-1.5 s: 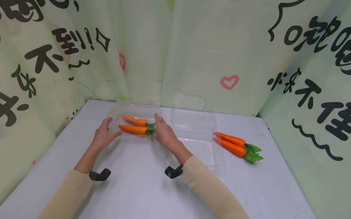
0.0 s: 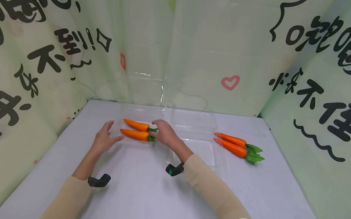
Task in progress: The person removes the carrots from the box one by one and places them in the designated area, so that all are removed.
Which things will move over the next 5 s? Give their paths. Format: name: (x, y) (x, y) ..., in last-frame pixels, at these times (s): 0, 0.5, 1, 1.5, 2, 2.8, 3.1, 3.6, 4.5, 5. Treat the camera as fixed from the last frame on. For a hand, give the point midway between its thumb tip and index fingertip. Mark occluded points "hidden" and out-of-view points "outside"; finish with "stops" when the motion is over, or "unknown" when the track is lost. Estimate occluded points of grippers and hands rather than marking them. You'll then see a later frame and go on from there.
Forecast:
clear plastic clamshell box: (140, 125) (142, 127) (142, 128) (142, 130) (142, 134) stops
orange toy carrot: (139, 126) (140, 128) (140, 130) (139, 132) (139, 133) (139, 130) (140, 127) (147, 125) (153, 125) (158, 125)
orange toy carrot: (138, 135) (138, 137) (139, 139) (138, 141) (137, 148) stops
left hand: (124, 128) (124, 130) (124, 132) (124, 134) (124, 135) (130, 134) (134, 133) (135, 134) (135, 135) (134, 137)
right hand: (156, 128) (151, 130) (149, 131) (149, 132) (149, 133) (150, 131) (152, 129) (157, 126) (165, 126) (169, 127)

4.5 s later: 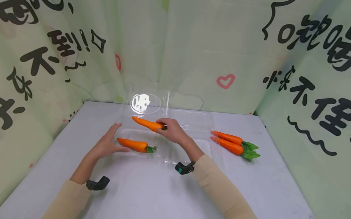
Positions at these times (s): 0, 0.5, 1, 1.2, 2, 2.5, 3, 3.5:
orange toy carrot: (150, 125) (154, 125) (160, 124) (161, 124) (167, 123) (174, 123) (177, 122) (184, 120)
right hand: (161, 126) (166, 127) (171, 127) (173, 127) (179, 126) (184, 126) (188, 124) (195, 123)

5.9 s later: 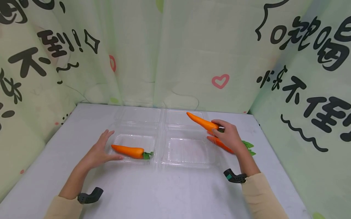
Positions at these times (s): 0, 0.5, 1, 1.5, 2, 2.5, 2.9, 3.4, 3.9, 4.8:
orange toy carrot: (205, 123) (210, 125) (213, 126) (216, 127) (219, 129) (223, 129) (225, 131) (227, 134) (227, 136) (226, 138)
right hand: (216, 125) (220, 127) (224, 128) (228, 129) (231, 131) (235, 131) (236, 133) (239, 136) (238, 138) (235, 132)

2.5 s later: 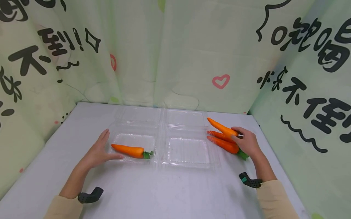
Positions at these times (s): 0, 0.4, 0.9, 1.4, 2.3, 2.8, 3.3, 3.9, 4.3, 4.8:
orange toy carrot: (224, 129) (226, 131) (228, 134) (228, 136) stops
right hand: (235, 131) (236, 133) (239, 136) (238, 138) (235, 132) (230, 130) (221, 130) (215, 130) (212, 130) (209, 132)

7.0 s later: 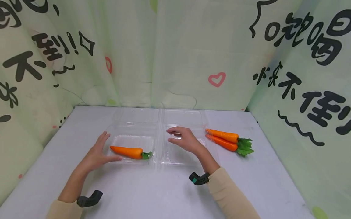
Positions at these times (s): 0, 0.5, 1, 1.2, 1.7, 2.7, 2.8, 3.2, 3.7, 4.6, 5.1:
right hand: (172, 135) (168, 136) (164, 138) (161, 138) (155, 141) (143, 145) (142, 146) (140, 149) (139, 152) (140, 150) (140, 147)

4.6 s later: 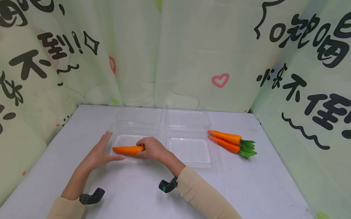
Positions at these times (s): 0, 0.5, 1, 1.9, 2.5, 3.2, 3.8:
orange toy carrot: (131, 150) (130, 148) (133, 145) (143, 141) (155, 138) (165, 135) (172, 134)
right hand: (142, 150) (143, 147) (145, 144) (155, 140) (166, 137) (176, 135) (183, 134)

